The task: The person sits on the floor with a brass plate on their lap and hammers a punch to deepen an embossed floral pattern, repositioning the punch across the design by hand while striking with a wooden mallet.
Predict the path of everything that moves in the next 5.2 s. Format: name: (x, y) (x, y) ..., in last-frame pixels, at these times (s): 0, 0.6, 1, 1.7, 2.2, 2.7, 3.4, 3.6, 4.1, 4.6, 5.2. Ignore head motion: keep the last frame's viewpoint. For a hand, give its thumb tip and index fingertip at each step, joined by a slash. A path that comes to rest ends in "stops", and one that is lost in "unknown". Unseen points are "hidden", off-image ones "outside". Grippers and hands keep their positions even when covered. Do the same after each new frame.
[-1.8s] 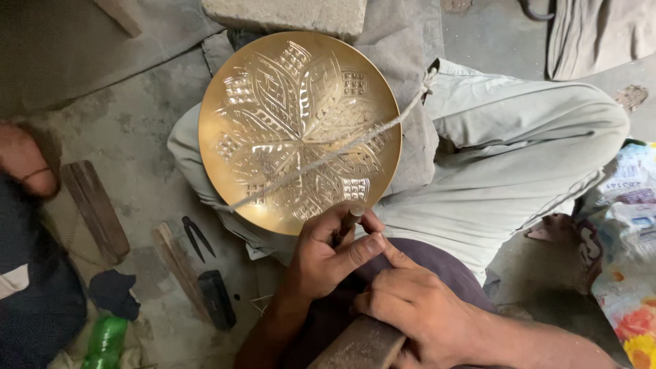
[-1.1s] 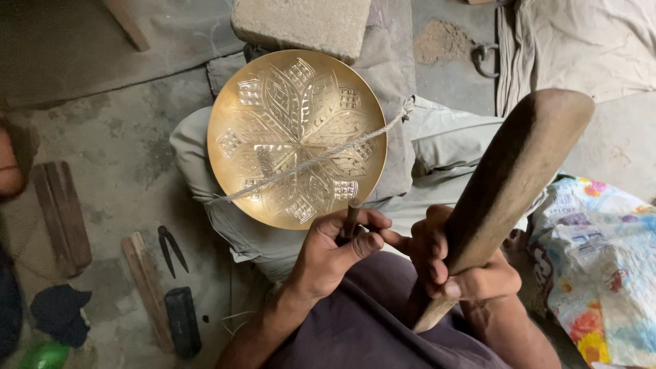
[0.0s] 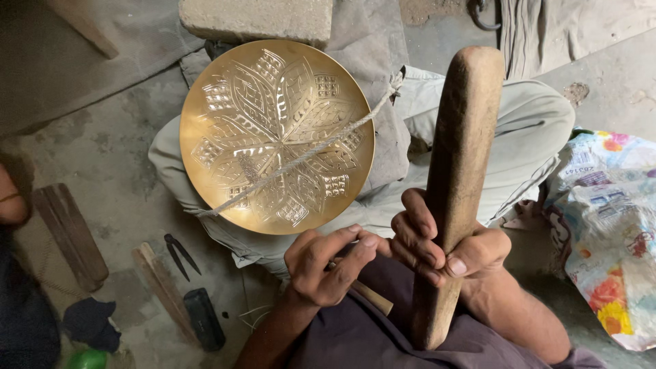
metal punch: (364, 291) (367, 289) (365, 286) (355, 264) (242, 106) (317, 54) (338, 64) (334, 59) (309, 57) (323, 66) (322, 64)
flat wooden mallet stick: (457, 190) (459, 188) (457, 189) (463, 162) (474, 106) (467, 51) (441, 1) outside (468, 18) (447, 8) outside
left hand: (381, 237)/(372, 239) (377, 245)/(367, 222) (366, 236)/(370, 239) (345, 206)/(331, 199) (262, 108)/(258, 103) (333, 68)/(325, 54) (340, 81)/(331, 67) (340, 76)/(327, 63) (325, 66)/(318, 64) (331, 82)/(320, 63) (328, 78)/(319, 61)
right hand: (457, 265)/(434, 233) (457, 261)/(437, 230) (454, 262)/(433, 228) (457, 215)/(437, 185) (448, 137)/(451, 127) (435, 101)/(454, 75) (424, 47)/outside (420, 3)/outside (451, 62)/(466, 17) (428, 50)/(428, 14) (424, 32)/(429, 1)

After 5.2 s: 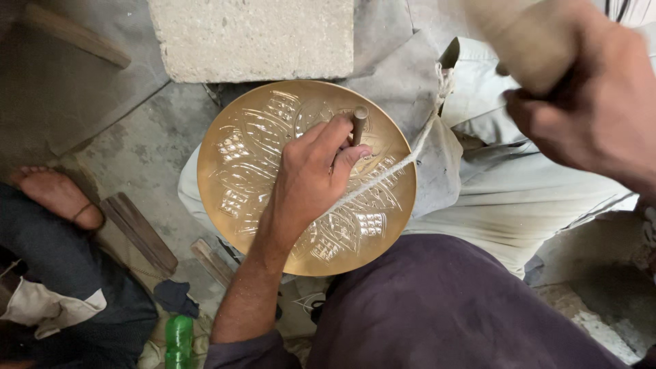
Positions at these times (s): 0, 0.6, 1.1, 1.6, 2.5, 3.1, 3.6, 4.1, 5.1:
metal punch: (358, 130) (356, 131) (364, 137) (369, 137) (382, 144) (394, 151) (403, 150) (345, 113) (375, 107)
flat wooden mallet stick: (528, 41) (489, 94) (543, 59) (545, 64) (540, 134) (535, 160) (500, 149) (621, 98) (494, 21)
left hand: (367, 148)/(354, 128) (365, 146)/(357, 125) (369, 155)/(361, 129) (367, 157)/(369, 126) (368, 162)/(379, 137) (367, 158)/(398, 137) (383, 162)/(399, 143) (370, 127)/(358, 109) (393, 122)/(377, 116)
right hand: (504, 91)/(517, 41) (532, 109)/(521, 64) (512, 131)/(515, 80) (509, 127)/(534, 90) (514, 166)/(526, 131) (512, 171)/(517, 161) (526, 190)/(535, 156) (559, 160)/(608, 119) (599, 6)/outside

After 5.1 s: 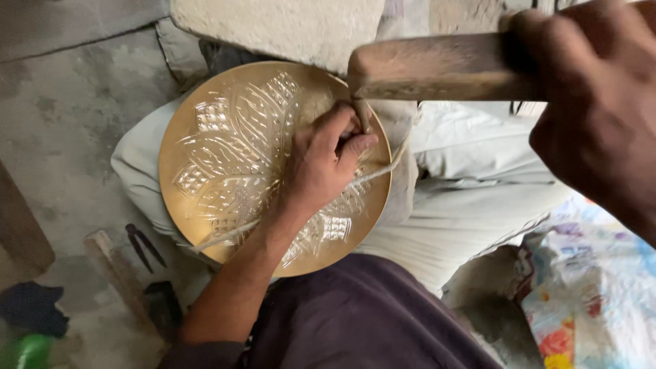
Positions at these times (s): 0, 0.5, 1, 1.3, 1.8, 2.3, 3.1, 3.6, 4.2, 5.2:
metal punch: (363, 116) (360, 112) (355, 114) (351, 107) (349, 105) (346, 105) (345, 114) (347, 109) (343, 109) (332, 115)
flat wooden mallet stick: (482, 68) (474, 54) (493, 56) (486, 48) (493, 14) (462, 38) (450, 74) (510, 30) (467, 62) (492, 60)
left hand: (376, 133)/(363, 124) (371, 127)/(360, 117) (364, 127)/(352, 120) (361, 125)/(349, 115) (357, 128)/(345, 117) (355, 127)/(342, 114) (354, 131)/(343, 113) (351, 130)/(343, 111) (348, 132)/(344, 106) (342, 136)/(329, 126)
right hand: (550, 77)/(520, 51) (541, 51)/outside (538, 45)/(506, 17) (522, 40)/(506, 9) (528, 49)/outside (532, 70)/(498, 27) (515, 72)/(491, 44) (517, 81)/(497, 35) (515, 86)/(501, 54) (476, 100)/(452, 72)

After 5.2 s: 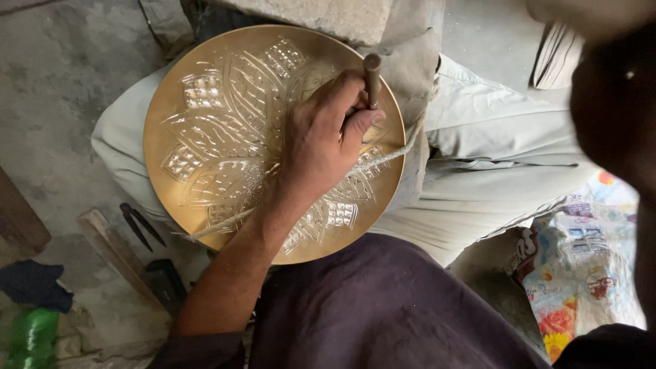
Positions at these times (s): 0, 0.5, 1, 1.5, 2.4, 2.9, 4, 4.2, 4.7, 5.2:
metal punch: (372, 84) (374, 84) (372, 82) (371, 83) (370, 97) (360, 91) (369, 96) (371, 95) (375, 97) (376, 100)
flat wooden mallet stick: (589, 15) (592, 7) (524, 42) (521, 17) (508, 56) (539, 50) (620, 1) outside outside outside
left hand: (382, 109)/(368, 97) (383, 106)/(372, 89) (387, 103)/(370, 93) (382, 104)/(371, 90) (378, 104)/(372, 78) (381, 109)/(369, 90) (383, 118)/(369, 97) (385, 119)/(369, 96) (387, 120)/(375, 100) (384, 124)/(374, 102)
right hand: (554, 68)/(532, 30) (580, 68)/(556, 27) (605, 58)/(575, 1) (602, 53)/(581, 0) (578, 67)/(572, 15) (581, 94)/(572, 41) (578, 49)/(568, 14) (576, 46)/(566, 14) (567, 36)/outside (555, 34)/(555, 8)

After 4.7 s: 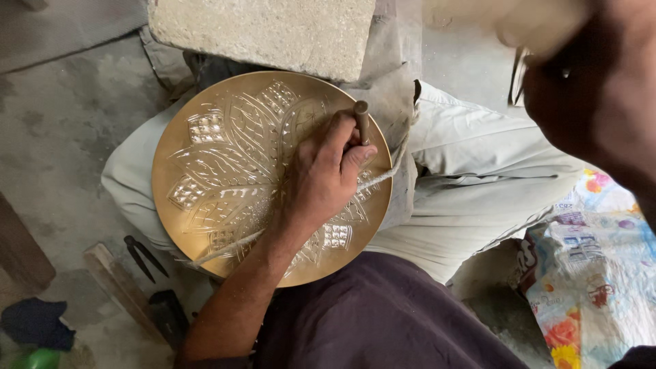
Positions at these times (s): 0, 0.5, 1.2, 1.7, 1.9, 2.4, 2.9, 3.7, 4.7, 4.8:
metal punch: (363, 124) (364, 126) (370, 131) (372, 132) (326, 115) (368, 130) (370, 128) (373, 127) stops
flat wooden mallet stick: (523, 21) (508, 26) (478, 66) (486, 73) (533, 56) (555, 67) (559, 56) (471, 85) (478, 93) (562, 68)
left hand: (375, 143)/(363, 126) (372, 147)/(362, 128) (374, 151)/(366, 126) (374, 151)/(369, 128) (344, 134)/(333, 119) (367, 154)/(362, 129) (368, 155)/(364, 132) (369, 151)/(367, 127) (366, 153)/(367, 131) (367, 154)/(371, 127)
right hand: (519, 69)/(516, 38) (509, 67)/(506, 47) (506, 73)/(518, 60) (515, 88)/(514, 83) (517, 94)/(518, 89) (512, 93)/(513, 96) (502, 86)/(506, 94) (505, 89)/(501, 87) (533, 102)/(521, 87) (537, 106)/(516, 87)

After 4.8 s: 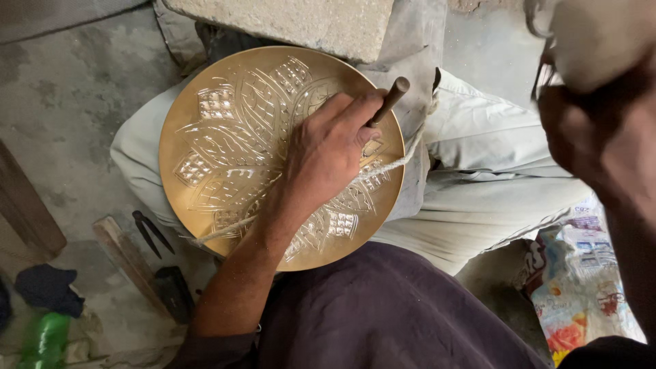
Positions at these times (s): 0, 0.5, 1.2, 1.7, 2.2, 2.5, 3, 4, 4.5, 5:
metal punch: (387, 104) (378, 98) (384, 97) (387, 101) (382, 100) (383, 102) (382, 104) (381, 111) (374, 101) (366, 100)
flat wooden mallet stick: (600, 39) (545, 39) (488, 37) (485, 49) (471, 55) (487, 55) (479, 56) (462, 73) (529, 68) (466, 41)
left hand: (376, 129)/(382, 99) (380, 123)/(370, 109) (379, 123)/(375, 102) (382, 127)/(377, 108) (381, 127)/(375, 104) (379, 127)/(374, 108) (380, 129)/(377, 103) (372, 126)/(385, 96) (367, 127)/(367, 102) (366, 128)/(358, 105)
right hand: (566, 84)/(545, 60) (558, 75)/(571, 41) (510, 60)/(510, 34) (507, 60)/(500, 32) (513, 68)/(507, 44) (497, 77)/(505, 74) (504, 71)/(491, 54) (510, 86)/(488, 61) (490, 111)/(507, 71) (502, 83)/(495, 62)

